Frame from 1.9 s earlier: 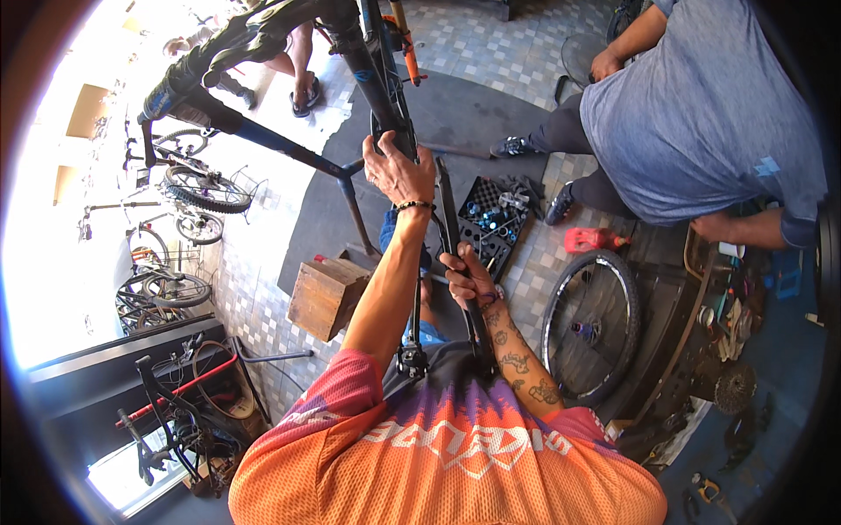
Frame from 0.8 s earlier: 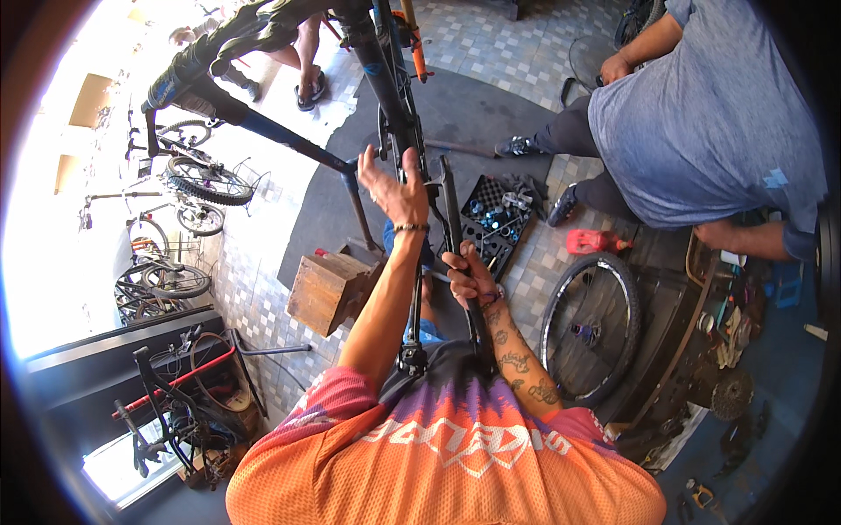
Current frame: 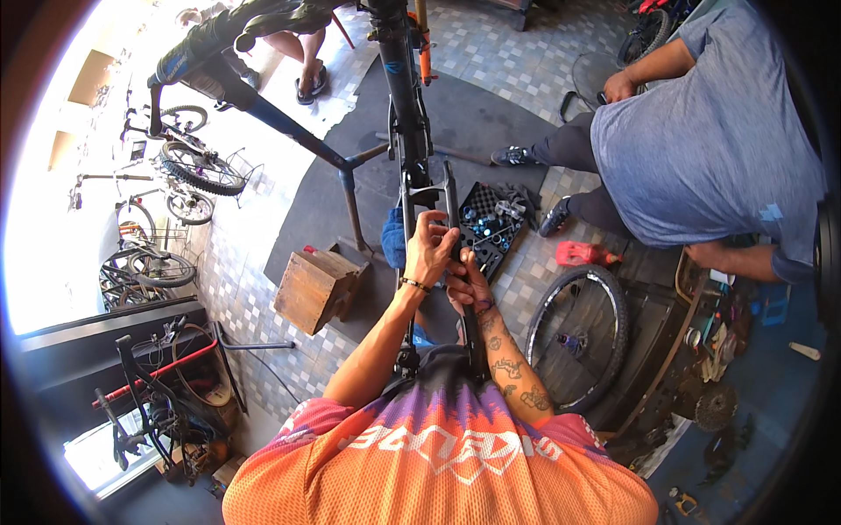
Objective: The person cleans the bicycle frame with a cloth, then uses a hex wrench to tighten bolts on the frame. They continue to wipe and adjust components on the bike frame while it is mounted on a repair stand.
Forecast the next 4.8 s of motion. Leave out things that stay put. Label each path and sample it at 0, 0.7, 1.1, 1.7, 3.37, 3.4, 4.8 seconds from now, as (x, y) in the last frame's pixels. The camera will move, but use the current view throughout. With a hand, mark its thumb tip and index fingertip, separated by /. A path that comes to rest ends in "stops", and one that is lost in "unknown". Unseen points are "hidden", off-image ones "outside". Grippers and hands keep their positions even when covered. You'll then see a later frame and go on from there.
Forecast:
left hand: (454, 230)/(444, 217) (460, 269)/(469, 249) (453, 263)/(458, 247) (395, 196)/(394, 190) (391, 157)/(392, 156) (391, 154)/(392, 154) (404, 157)/(394, 153)
right hand: (475, 253)/(463, 257) (472, 250)/(456, 260) (468, 249)/(453, 254) (469, 253)/(455, 240) (474, 259)/(458, 246) (474, 258)/(459, 244) (479, 256)/(467, 241)

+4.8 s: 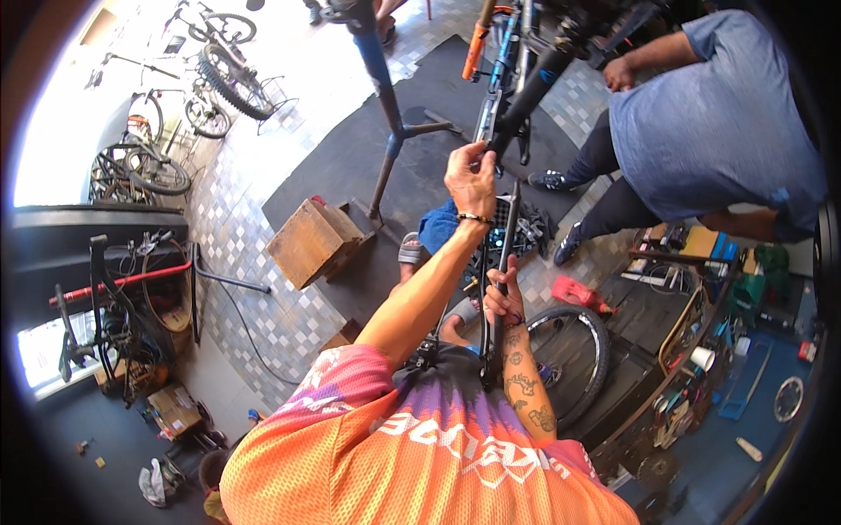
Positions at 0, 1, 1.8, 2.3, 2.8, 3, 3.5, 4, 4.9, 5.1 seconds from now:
black bicycle seatstay assembly: (507, 249) (513, 255) (495, 251) (485, 257) (490, 256) (492, 259) (496, 260) (494, 259) (502, 253) (503, 254)
left hand: (488, 153)/(479, 145) (494, 157)/(486, 148) (495, 157)/(466, 143) (483, 152)/(471, 145) (471, 147)/(467, 144) (471, 148)/(466, 144) (474, 144)/(467, 139) (474, 146)/(469, 140) (481, 144)/(473, 141) (487, 145)/(475, 143)
right hand: (514, 272)/(508, 254) (517, 279)/(516, 262) (493, 270)/(500, 242) (491, 221)/(520, 211) (500, 178)/(510, 171) (503, 174)/(506, 170) (514, 169)/(514, 166) (509, 166)/(514, 157) (517, 165)/(515, 159) (518, 167)/(515, 161)

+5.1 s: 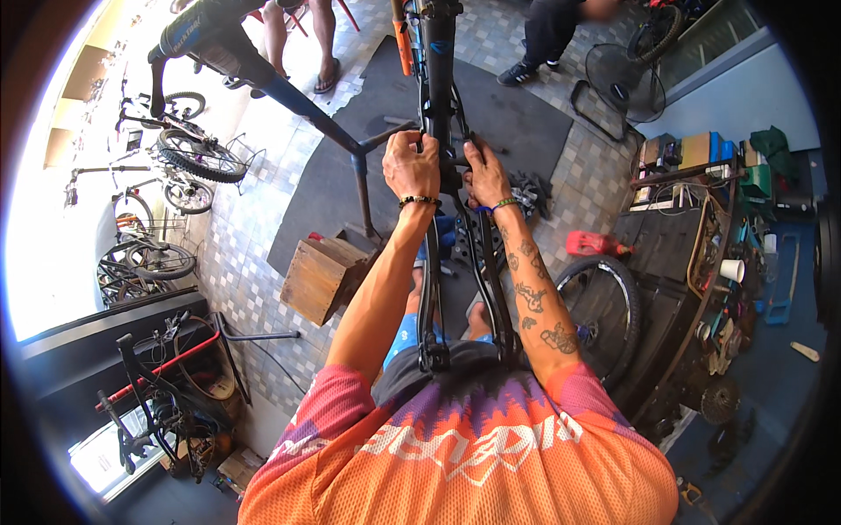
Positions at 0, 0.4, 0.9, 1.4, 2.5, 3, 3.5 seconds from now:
left hand: (427, 134)/(417, 137) (429, 133)/(415, 137) (428, 136)/(415, 138) (433, 138)/(420, 141) (428, 135)/(424, 134) (424, 134)/(424, 136) (429, 137)/(441, 135)
right hand: (467, 143)/(467, 137) (467, 142)/(468, 137) (466, 140)/(469, 143) (455, 136)/(477, 128) (470, 114)/(476, 138) (468, 114)/(474, 138) (477, 115)/(479, 141)

